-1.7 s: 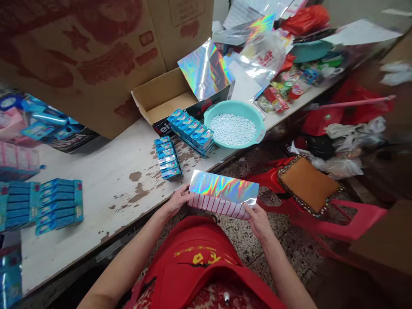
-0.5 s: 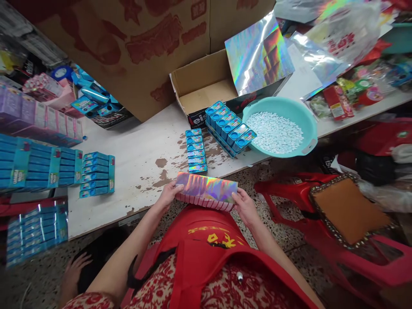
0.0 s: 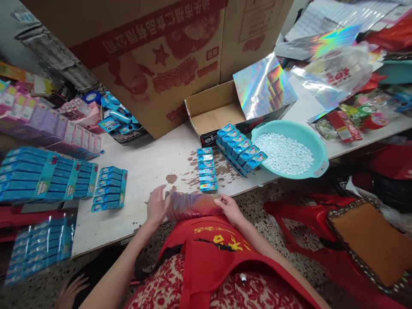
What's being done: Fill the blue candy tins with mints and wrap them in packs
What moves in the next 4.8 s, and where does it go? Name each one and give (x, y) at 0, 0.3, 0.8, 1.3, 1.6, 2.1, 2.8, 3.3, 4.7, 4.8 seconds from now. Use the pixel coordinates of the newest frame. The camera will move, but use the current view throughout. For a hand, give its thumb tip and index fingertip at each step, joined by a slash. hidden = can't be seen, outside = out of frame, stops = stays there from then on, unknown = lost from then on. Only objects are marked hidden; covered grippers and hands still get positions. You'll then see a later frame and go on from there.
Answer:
holographic sticker sheet: (193, 205) (182, 200) (185, 201) (188, 201) (191, 202) (187, 202) (185, 202) (184, 203) (190, 198) (188, 198)
left hand: (172, 194)/(170, 186) (209, 195)/(212, 192) (209, 194)/(209, 196) (202, 192)/(199, 199) (197, 196)/(196, 192) (190, 192)/(186, 199) (178, 192)/(176, 193) (171, 191)/(171, 193) (167, 184)/(165, 189) (177, 179)/(176, 177)
right hand: (213, 200)/(218, 202) (211, 194)/(214, 198) (212, 192)/(212, 195) (211, 192)/(210, 191) (205, 191)/(207, 195) (194, 193)/(194, 190) (193, 192)/(195, 195) (194, 192)/(196, 195) (214, 186)/(213, 183) (213, 185)/(212, 182)

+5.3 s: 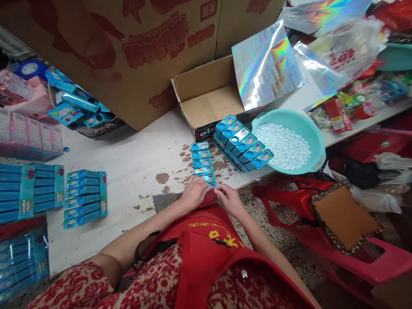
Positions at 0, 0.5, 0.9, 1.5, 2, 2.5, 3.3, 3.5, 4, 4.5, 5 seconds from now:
small holographic sticker: hidden hidden (212, 190) (199, 176) (197, 169) (196, 163) (200, 164) stops
left hand: (209, 188)/(207, 191) (213, 198)/(211, 195) (211, 192)/(210, 198) (198, 172)/(196, 166) (194, 172)/(190, 174) (192, 165)/(191, 164) (195, 176)/(198, 167) (190, 175)/(194, 173) (199, 185)/(200, 188) (199, 183)/(199, 189) (203, 181)/(206, 175)
right hand: (215, 191)/(214, 194) (215, 190)/(214, 193) (215, 185)/(214, 186) (199, 176)/(203, 177) (201, 168)/(201, 166) (201, 163)/(201, 167) (204, 160)/(210, 161) (207, 159)/(211, 161) (210, 178)/(206, 176) (205, 191)/(202, 189) (211, 181)/(213, 185)

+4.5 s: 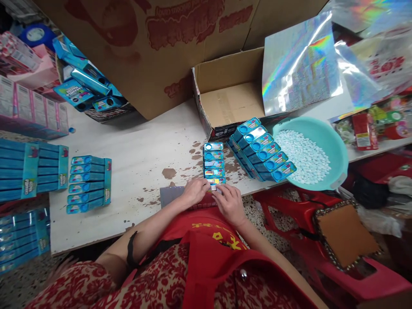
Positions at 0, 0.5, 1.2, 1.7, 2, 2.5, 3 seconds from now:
small holographic sticker: hidden (217, 188) (211, 154) stops
left hand: (209, 184)/(208, 190) (217, 186)/(219, 179) (202, 154)/(204, 152) (200, 168)/(203, 167) (203, 189)/(202, 193) (204, 186)/(202, 193) (213, 186)/(214, 188)
right hand: (215, 195)/(212, 192) (226, 188)/(228, 192) (214, 153)/(220, 153) (222, 153)/(225, 151) (221, 180)/(219, 176) (212, 201)/(207, 198) (222, 183)/(223, 186)

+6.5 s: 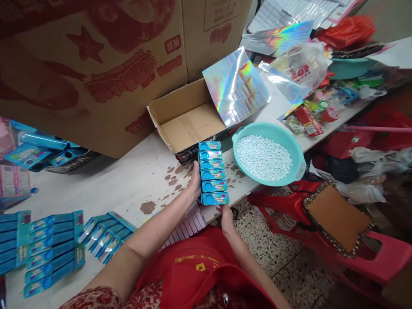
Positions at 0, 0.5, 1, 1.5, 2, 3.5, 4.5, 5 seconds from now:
holographic sticker sheet: (183, 227) (183, 227) (174, 224) (174, 229) (176, 231) (169, 233) (171, 236) (173, 233)
small holographic sticker: hidden hidden hidden hidden hidden (182, 229) (208, 200) (211, 200)
right hand: (227, 199)/(216, 197) (226, 175)/(208, 176) (230, 208)/(230, 203) (194, 223)/(197, 218) (197, 227)/(197, 227) (184, 226)/(186, 230) (215, 198)/(227, 195) (231, 211)/(239, 205)

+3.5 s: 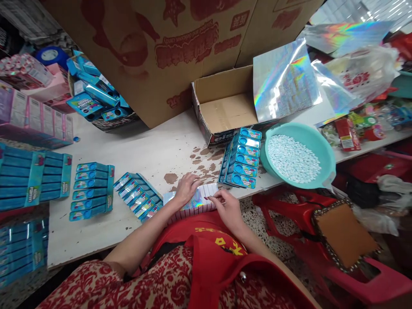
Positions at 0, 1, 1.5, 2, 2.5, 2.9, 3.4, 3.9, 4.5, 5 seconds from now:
small holographic sticker: (210, 198) (239, 179) stops
small holographic sticker: hidden hidden hidden hidden (203, 200) (231, 180) (242, 168) stops
left hand: (199, 182)/(202, 181) (225, 173)/(223, 171) (198, 185)/(194, 185) (194, 189)/(192, 194) (193, 184)/(193, 186) (226, 179)/(225, 183) (235, 164)/(234, 162) (208, 168)/(206, 169) (190, 187)/(185, 193) (190, 181)/(191, 183)
right hand: (211, 196)/(212, 200) (247, 179)/(257, 179) (261, 193)/(267, 191) (202, 195)/(197, 187) (204, 198)/(206, 202) (237, 180)/(236, 183) (248, 167)/(255, 169) (262, 172)/(268, 171) (195, 192)/(191, 184) (201, 195)/(202, 199)

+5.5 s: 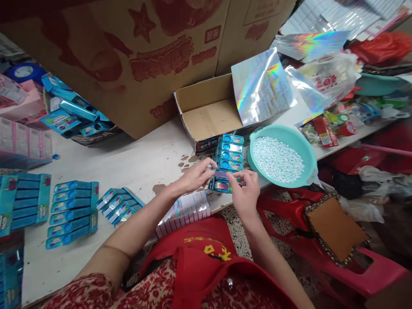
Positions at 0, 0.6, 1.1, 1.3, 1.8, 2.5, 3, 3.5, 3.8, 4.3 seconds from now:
small holographic sticker: (222, 173) (230, 165) stops
small holographic sticker: hidden hidden hidden hidden hidden hidden hidden hidden (180, 198) (191, 189)
left hand: (215, 171)/(217, 171) (225, 171)/(221, 160) (174, 202)/(172, 204) (175, 199)/(173, 204) (174, 198)/(173, 203) (175, 196)/(174, 201) (174, 197)/(174, 202) (176, 196)/(174, 201) (180, 193)/(175, 202) (180, 180)/(189, 178)
right hand: (230, 173)/(232, 177) (233, 161)/(243, 161) (198, 201)/(196, 200) (182, 200)/(179, 195) (179, 208)/(180, 210) (180, 203)/(176, 197) (178, 201)/(176, 195) (179, 203)/(179, 204) (180, 202)/(179, 204) (202, 188)/(202, 189)

